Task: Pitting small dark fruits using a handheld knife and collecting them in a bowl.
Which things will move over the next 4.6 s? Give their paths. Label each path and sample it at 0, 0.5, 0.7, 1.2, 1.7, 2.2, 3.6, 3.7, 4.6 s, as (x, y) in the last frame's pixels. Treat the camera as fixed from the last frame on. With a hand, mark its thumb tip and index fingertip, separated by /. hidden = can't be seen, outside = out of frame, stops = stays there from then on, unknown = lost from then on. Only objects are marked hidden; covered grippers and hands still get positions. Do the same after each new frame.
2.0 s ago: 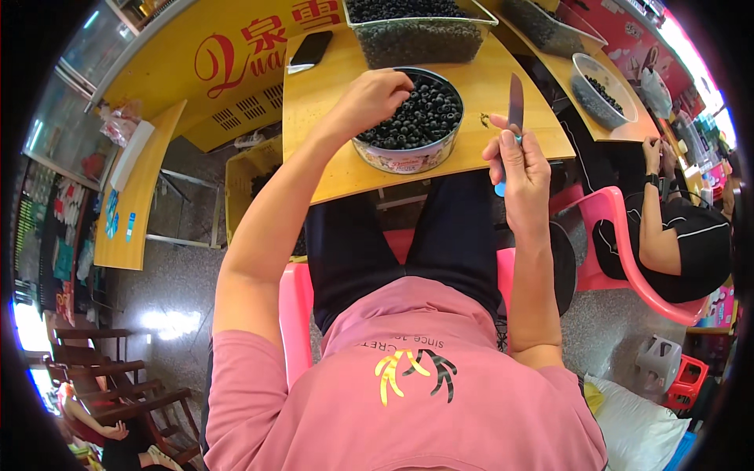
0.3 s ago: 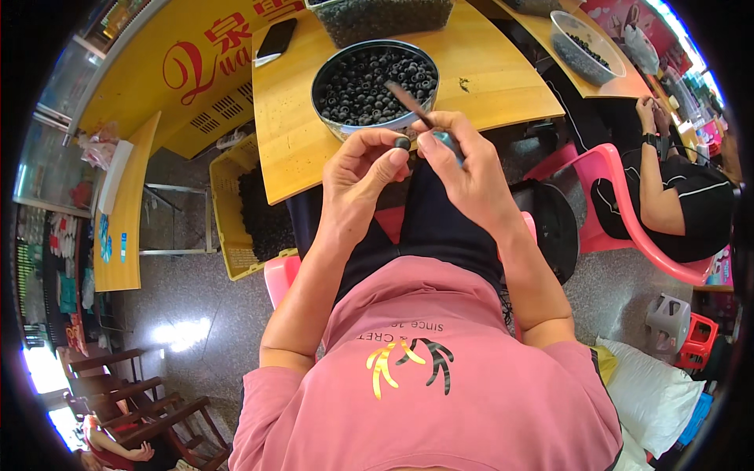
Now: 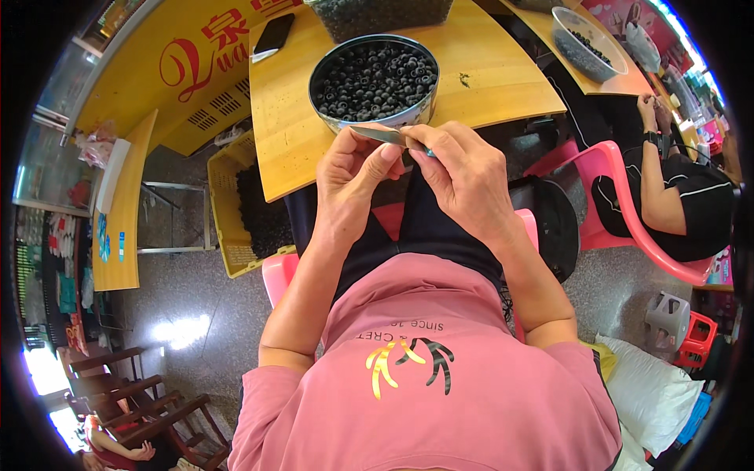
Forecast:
small knife with blue handle: (404, 141) (429, 111) (437, 115) (397, 142) (391, 152) (413, 119) (482, 95) (480, 95) (454, 111)
small dark fruit: (398, 142) (395, 144) (405, 138) (381, 149) (379, 150) (377, 152) hidden hidden hidden
left hand: (391, 148)/(390, 135) (397, 158)/(396, 142) (403, 153)/(399, 136) (382, 163)/(380, 145) (378, 159)/(374, 140) (376, 164)/(373, 147) (364, 61)/(367, 51) (371, 64)/(373, 54) (407, 127)/(405, 109)
right hand: (421, 150)/(417, 131) (428, 127)/(423, 116) (421, 134)/(415, 134) (405, 154)/(403, 142) (409, 158)/(396, 136) (412, 134)/(412, 122) (467, 105)/(457, 100) (465, 107)/(454, 102) (433, 122)/(428, 123)

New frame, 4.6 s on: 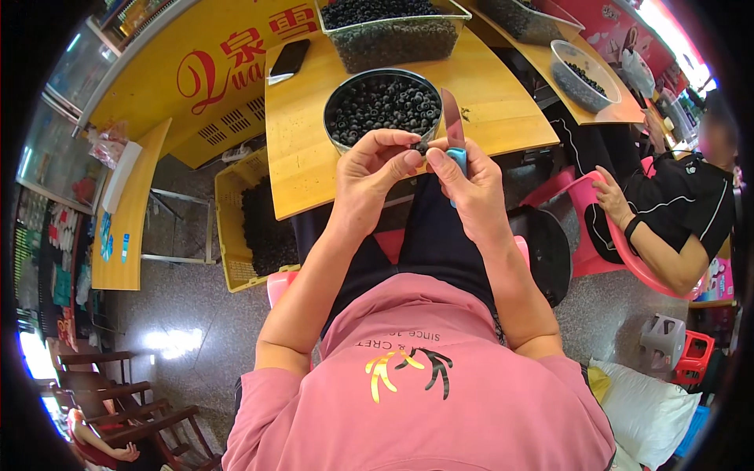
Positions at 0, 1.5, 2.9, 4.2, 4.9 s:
small knife with blue handle: (456, 144) (415, 176) (404, 162) (420, 162) (392, 184)
small dark fruit: (422, 147) hidden (376, 184) (388, 183) hidden
left hand: (414, 157)/(413, 141) (402, 179)/(401, 166) (377, 195)/(377, 176) (387, 194)/(383, 172) (383, 188)/(378, 174)
right hand: (437, 153)/(433, 154) (430, 183)/(425, 164) (392, 180)/(386, 181) (404, 181)/(397, 183) (407, 190)/(399, 169)

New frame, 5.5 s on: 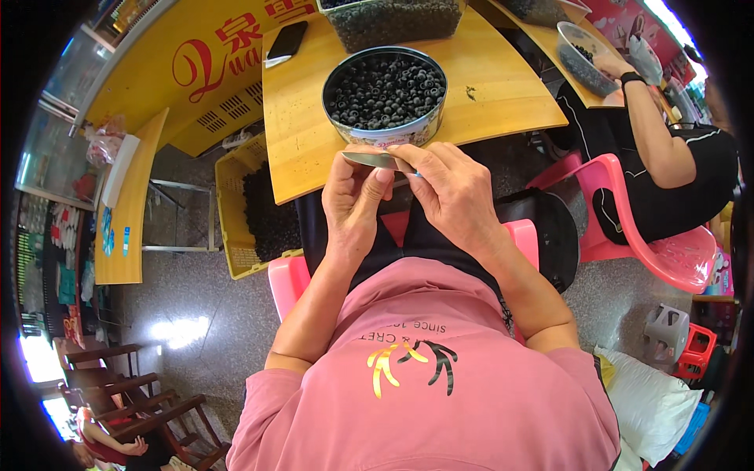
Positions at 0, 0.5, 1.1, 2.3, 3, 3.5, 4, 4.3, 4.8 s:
small knife with blue handle: (397, 162) (410, 131) (491, 114) (459, 121) (451, 127) (450, 130) (449, 130) (482, 124) (503, 118)
small dark fruit: hidden hidden hidden (423, 128) (418, 144) (418, 148) (414, 145) (285, 127) hidden
left hand: (383, 168)/(379, 154) (392, 174)/(387, 160) (237, 155)/(225, 149) (423, 136)/(427, 112) (422, 155)/(421, 144) (418, 156)/(417, 146) (411, 154)/(411, 143) (291, 138)/(283, 125) (349, 88)/(350, 81)
right hand: (411, 166)/(404, 145) (396, 157)/(386, 148) (473, 121)/(462, 114) (443, 128)/(431, 126) (434, 139)/(425, 132) (437, 142)/(424, 134) (432, 145)/(421, 135) (465, 134)/(454, 124) (489, 123)/(478, 115)

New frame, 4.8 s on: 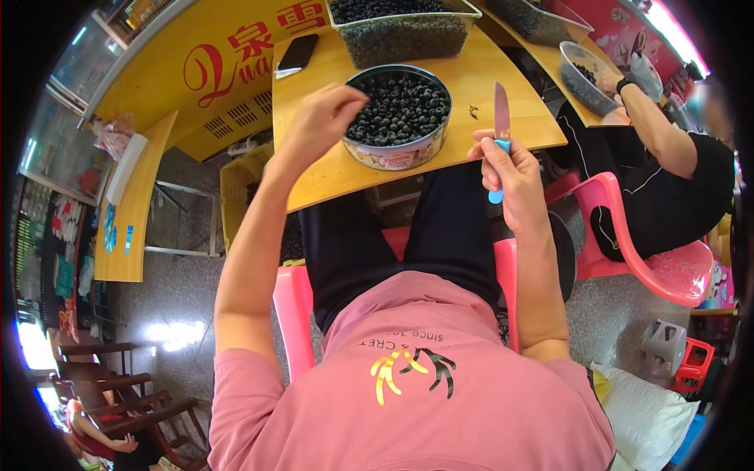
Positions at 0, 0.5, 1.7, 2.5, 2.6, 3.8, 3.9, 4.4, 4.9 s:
small knife with blue handle: (502, 138) (486, 140) (439, 138) (444, 139) (443, 139) (397, 173) (402, 171) (422, 159) (434, 144)
small dark fruit: hidden hidden (412, 149) (412, 161) (410, 160) (387, 169) (389, 172) (399, 183) (273, 168)
left hand: (356, 105)/(358, 98) (392, 107)/(398, 94) (414, 157)/(411, 147) (410, 174)/(408, 163) (408, 172)/(407, 161) (384, 181)/(383, 166) (387, 185)/(385, 170) (394, 191)/(388, 175) (277, 174)/(270, 167)
right hand: (489, 142)/(478, 134) (474, 147)/(463, 141) (435, 152)/(428, 145) (436, 153)/(433, 148) (433, 153)/(428, 150) (410, 181)/(400, 160) (414, 178)/(405, 159) (411, 177)/(406, 181) (422, 152)/(408, 158)

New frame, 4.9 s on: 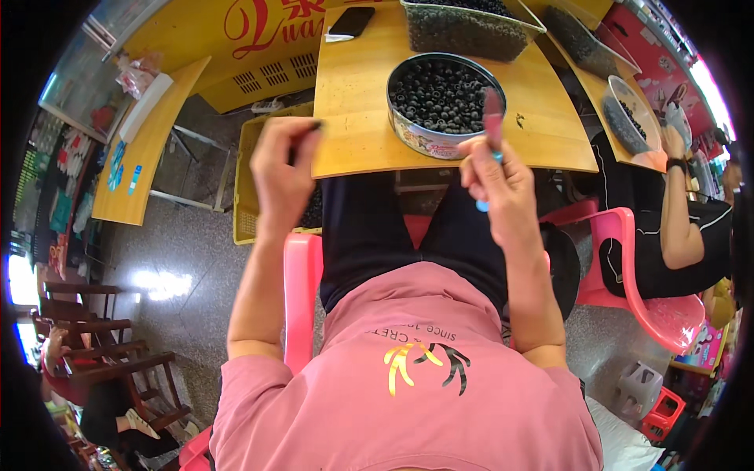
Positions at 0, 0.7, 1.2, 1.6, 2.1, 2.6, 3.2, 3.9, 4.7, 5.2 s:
small knife with blue handle: (494, 141) (544, 143) (510, 134) (502, 139) (501, 143) (469, 159) (497, 149) (451, 161) (459, 159) (449, 166)
small dark fruit: hidden hidden (470, 134) (468, 145) (469, 153) (460, 148) (464, 162) (432, 160) (432, 157) (437, 170)
left hand: (320, 134)/(315, 125) (433, 80)/(441, 75) (465, 141)/(470, 124) (463, 153)/(464, 143) (466, 162)/(466, 148) (458, 158)/(456, 146) (461, 172)/(462, 159) (433, 173)/(430, 155) (433, 172)/(431, 156) (439, 179)/(439, 162)
right hand: (481, 147)/(464, 149) (531, 139)/(517, 138) (488, 137)/(483, 131) (483, 141)/(475, 135) (483, 147)/(471, 140) (479, 168)/(481, 153) (492, 152)/(489, 144) (446, 167)/(450, 165) (464, 167)/(467, 154) (457, 175)/(456, 157)

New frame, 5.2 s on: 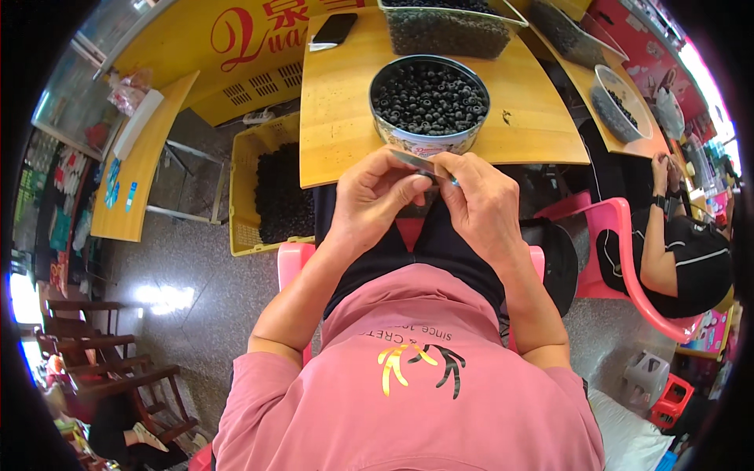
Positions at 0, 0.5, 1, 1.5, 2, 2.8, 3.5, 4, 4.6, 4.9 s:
small knife with blue handle: (435, 170) (446, 160) (507, 141) (532, 140) (488, 137) (485, 149) (453, 163) (449, 162) (468, 148) (485, 143)
small dark fruit: hidden hidden hidden hidden (454, 133) (454, 160) (438, 153) (435, 153) (439, 166) (328, 121)
left hand: (424, 183)/(424, 167) (413, 194)/(411, 179) (274, 133)/(268, 123) (426, 108)/(430, 96) (452, 138)/(452, 123) (445, 162)/(451, 151) (434, 160)/(436, 151) (432, 161)/(433, 154) (432, 177)/(436, 161) (331, 134)/(325, 123)
right hand: (443, 178)/(441, 160) (426, 169)/(419, 177) (509, 143)/(494, 137) (532, 142)/(515, 134) (480, 142)/(469, 137) (472, 154)/(466, 155) (463, 172)/(464, 161) (460, 168)/(459, 155) (453, 156)/(441, 154) (469, 147)/(455, 149)

